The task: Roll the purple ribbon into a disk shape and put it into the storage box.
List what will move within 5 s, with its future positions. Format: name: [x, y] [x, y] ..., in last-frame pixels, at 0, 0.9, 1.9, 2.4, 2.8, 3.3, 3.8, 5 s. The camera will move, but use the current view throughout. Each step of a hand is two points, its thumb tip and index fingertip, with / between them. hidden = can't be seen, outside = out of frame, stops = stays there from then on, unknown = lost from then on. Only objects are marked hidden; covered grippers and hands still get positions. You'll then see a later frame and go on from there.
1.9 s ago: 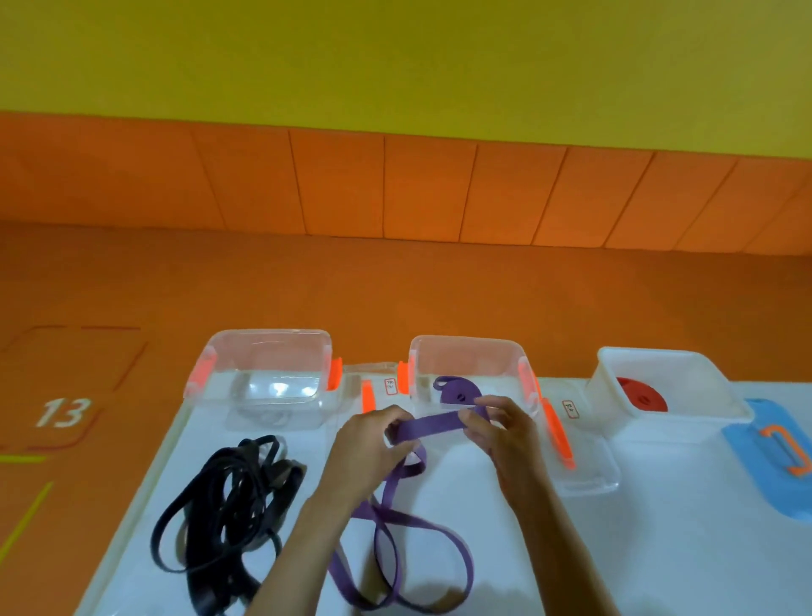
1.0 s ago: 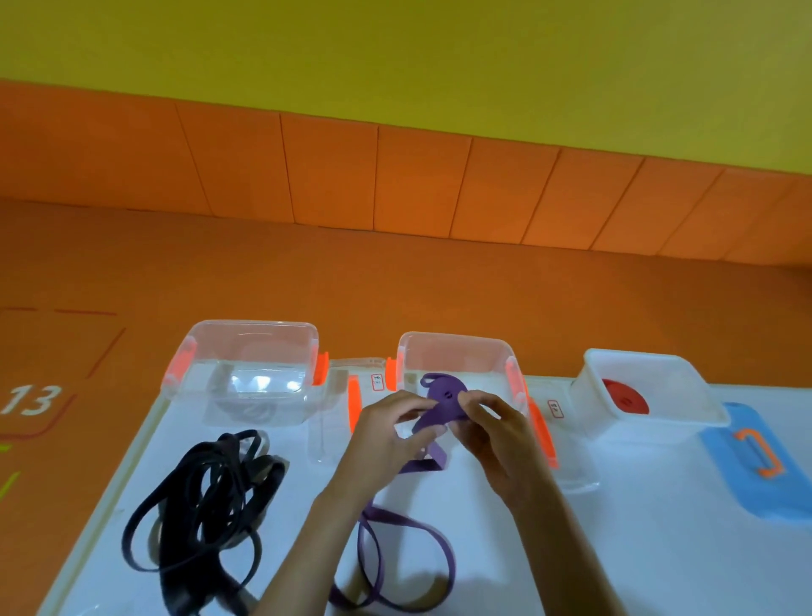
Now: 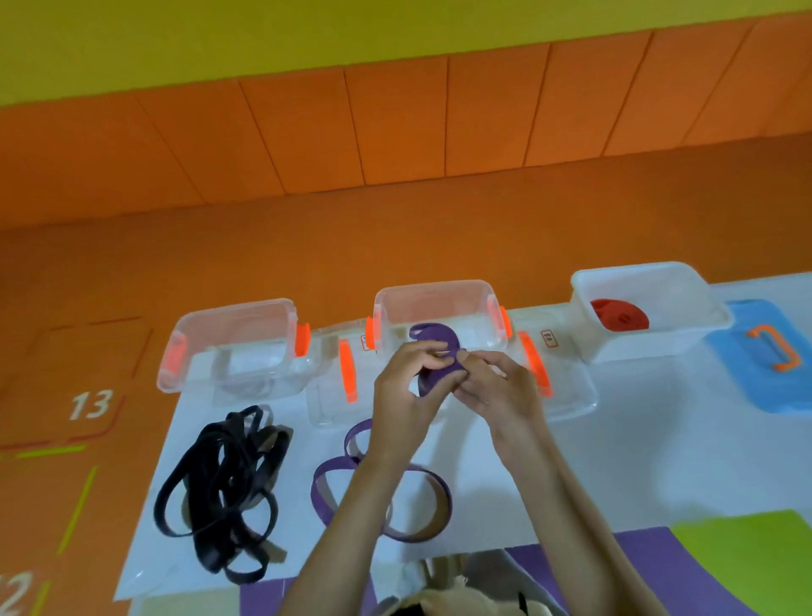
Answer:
purple ribbon: [438, 373] [474, 331] [491, 331] [477, 314] [476, 308] [463, 306] [471, 307] [485, 302]
left hand: [454, 370]/[449, 360] [487, 336]/[484, 318] [499, 339]/[504, 309] [486, 324]/[479, 293] [484, 320]/[482, 290] [481, 310]/[473, 282] [485, 314]/[476, 284] [493, 314]/[477, 285]
right hand: [461, 354]/[461, 357] [492, 323]/[486, 326] [495, 333]/[501, 327] [478, 312]/[496, 304] [467, 311]/[489, 297] [478, 292]/[483, 290] [488, 303]/[495, 299] [488, 310]/[511, 287]

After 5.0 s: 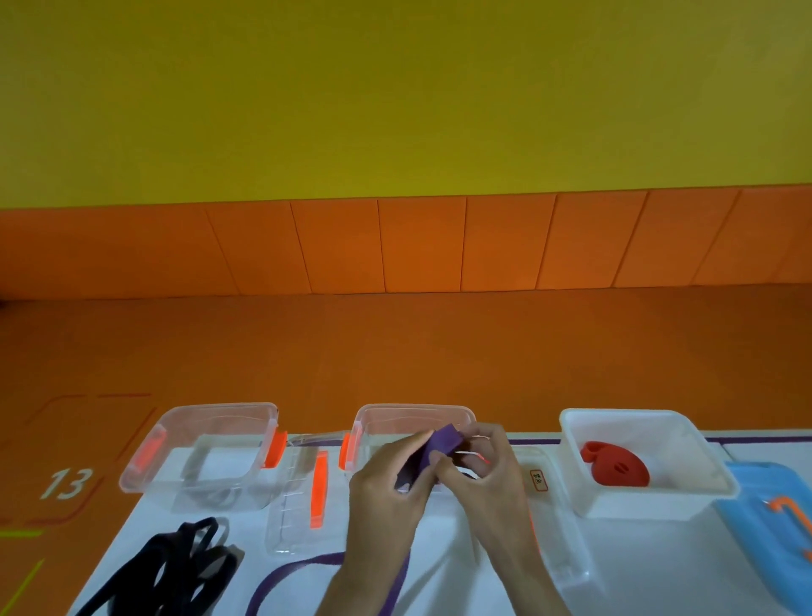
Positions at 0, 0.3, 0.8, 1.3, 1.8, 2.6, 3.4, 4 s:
purple ribbon: [433, 448] [432, 447] [434, 448] [434, 454] [430, 461] [423, 462] [426, 452] [421, 461]

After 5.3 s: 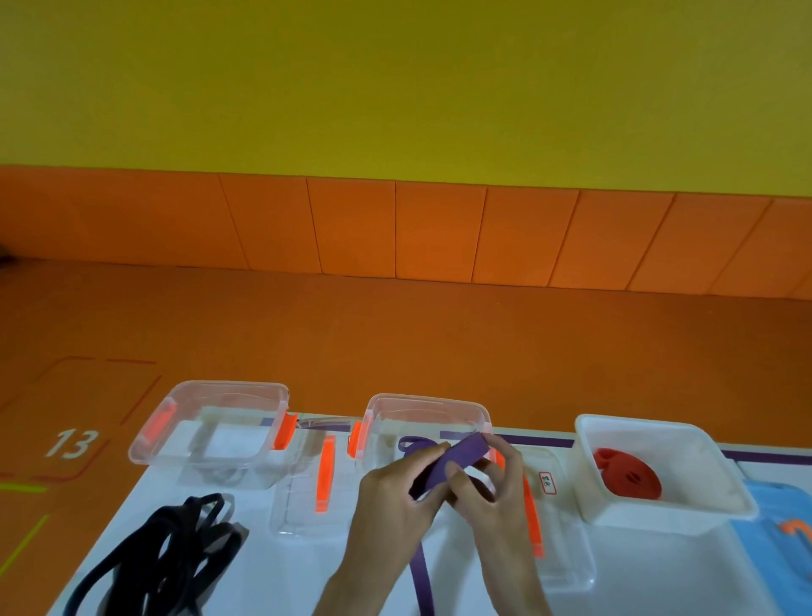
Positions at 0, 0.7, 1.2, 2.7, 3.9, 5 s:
purple ribbon: [449, 462] [460, 471] [465, 470] [453, 470] stops
left hand: [453, 475]/[447, 439] [466, 493]/[460, 460] [470, 496]/[461, 458] [462, 479]/[455, 446] [468, 487]/[464, 443] [437, 460]/[420, 453]
right hand: [450, 469]/[477, 434] [466, 472]/[471, 459] [461, 473]/[496, 447] [461, 464]/[485, 441] [460, 474]/[469, 463] [472, 456]/[459, 439]

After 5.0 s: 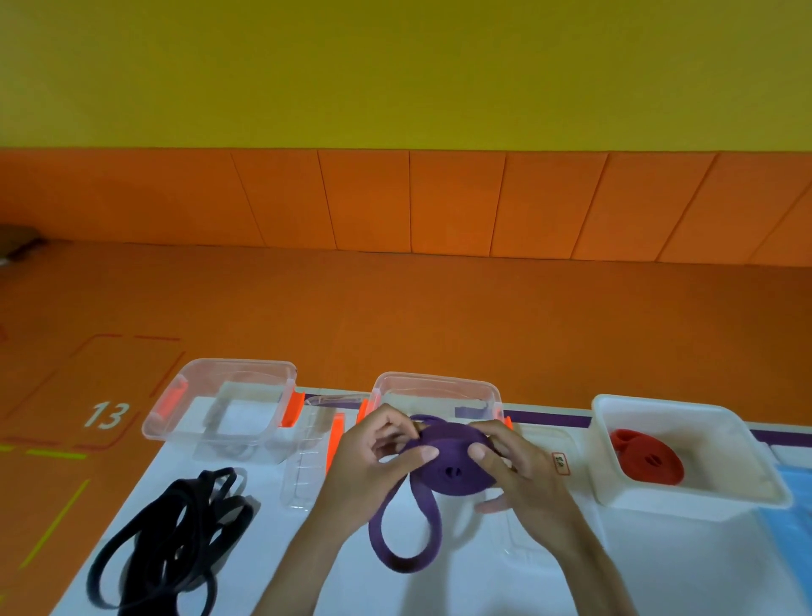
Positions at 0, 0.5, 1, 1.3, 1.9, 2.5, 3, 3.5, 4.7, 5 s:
purple ribbon: [450, 461] [456, 461] [449, 498] [449, 498] [449, 484] [461, 476] [400, 505] [325, 551] [458, 442] [455, 440]
left hand: [435, 447]/[417, 438] [429, 446]/[420, 435] [428, 494]/[418, 473] [436, 502]/[428, 484] [387, 478]/[381, 433] [339, 495]/[352, 505] [282, 545]/[292, 512] [320, 550]/[330, 525] [441, 427]/[426, 408] [430, 424]/[410, 428]
right hand: [472, 443]/[460, 423] [480, 448]/[469, 418] [476, 493]/[462, 452] [461, 496]/[451, 466] [465, 468]/[466, 440] [485, 472]/[487, 447] [424, 505]/[420, 479] [337, 550]/[327, 506] [483, 418]/[493, 417] [487, 418]/[483, 398]

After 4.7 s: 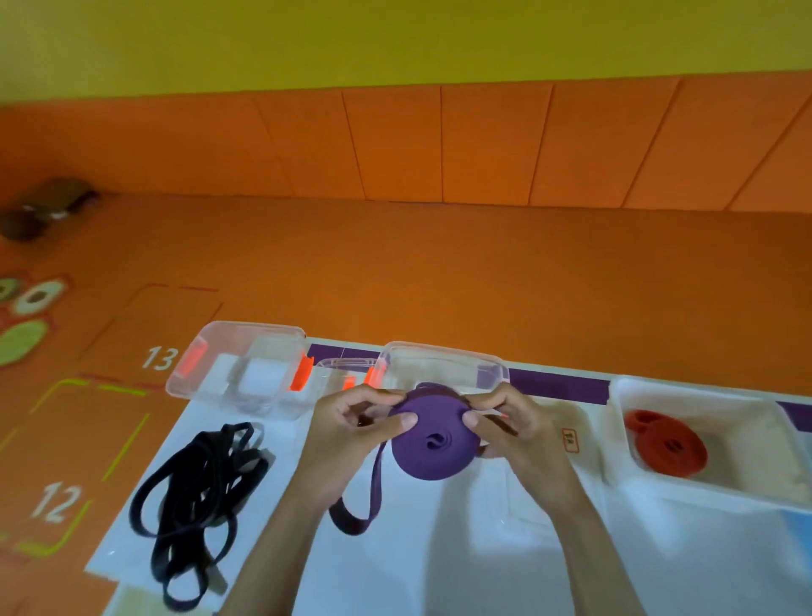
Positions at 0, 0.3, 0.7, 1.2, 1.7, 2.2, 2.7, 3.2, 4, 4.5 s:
purple ribbon: [434, 438] [433, 435] [378, 465] [295, 526] [289, 515] [364, 463] [428, 421] [431, 407] [439, 405] [441, 408]
left hand: [416, 423]/[404, 400] [406, 418]/[389, 418] [347, 445]/[344, 431] [279, 487]/[274, 489] [263, 478]/[271, 466] [332, 446]/[326, 448] [396, 414]/[390, 416] [408, 407]/[399, 393] [424, 381]/[419, 381] [422, 383]/[419, 377]
right hand: [464, 414]/[476, 413] [465, 417]/[466, 393] [387, 461]/[409, 437] [315, 498]/[333, 518] [303, 498]/[316, 475] [367, 457]/[391, 431] [439, 418]/[457, 403] [444, 411]/[458, 402] [442, 418]/[464, 409] [452, 419]/[466, 416]

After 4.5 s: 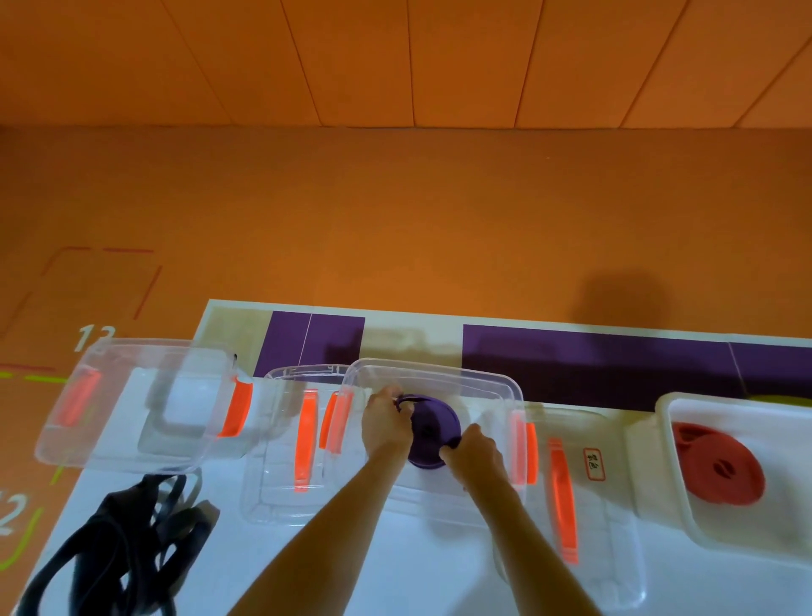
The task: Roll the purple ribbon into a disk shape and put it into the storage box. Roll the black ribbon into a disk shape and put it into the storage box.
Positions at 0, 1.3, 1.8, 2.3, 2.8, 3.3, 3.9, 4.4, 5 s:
purple ribbon: [430, 431] [393, 448] stops
black ribbon: [129, 546] [129, 546] [135, 571] [136, 568] [138, 572] [158, 563] [138, 561] [128, 579] outside
left hand: [405, 403]/[400, 393] outside/[47, 562] outside/[62, 589] outside/[39, 580] outside/[76, 565] outside/[96, 547] [119, 603]/[116, 591] [107, 606]/outside outside
right hand: [446, 451]/[463, 441] outside/[164, 606] outside/[116, 614] outside [138, 591]/[141, 584] [164, 608]/[189, 590] [138, 603]/[153, 594] [137, 615]/[162, 597] outside/[48, 572]

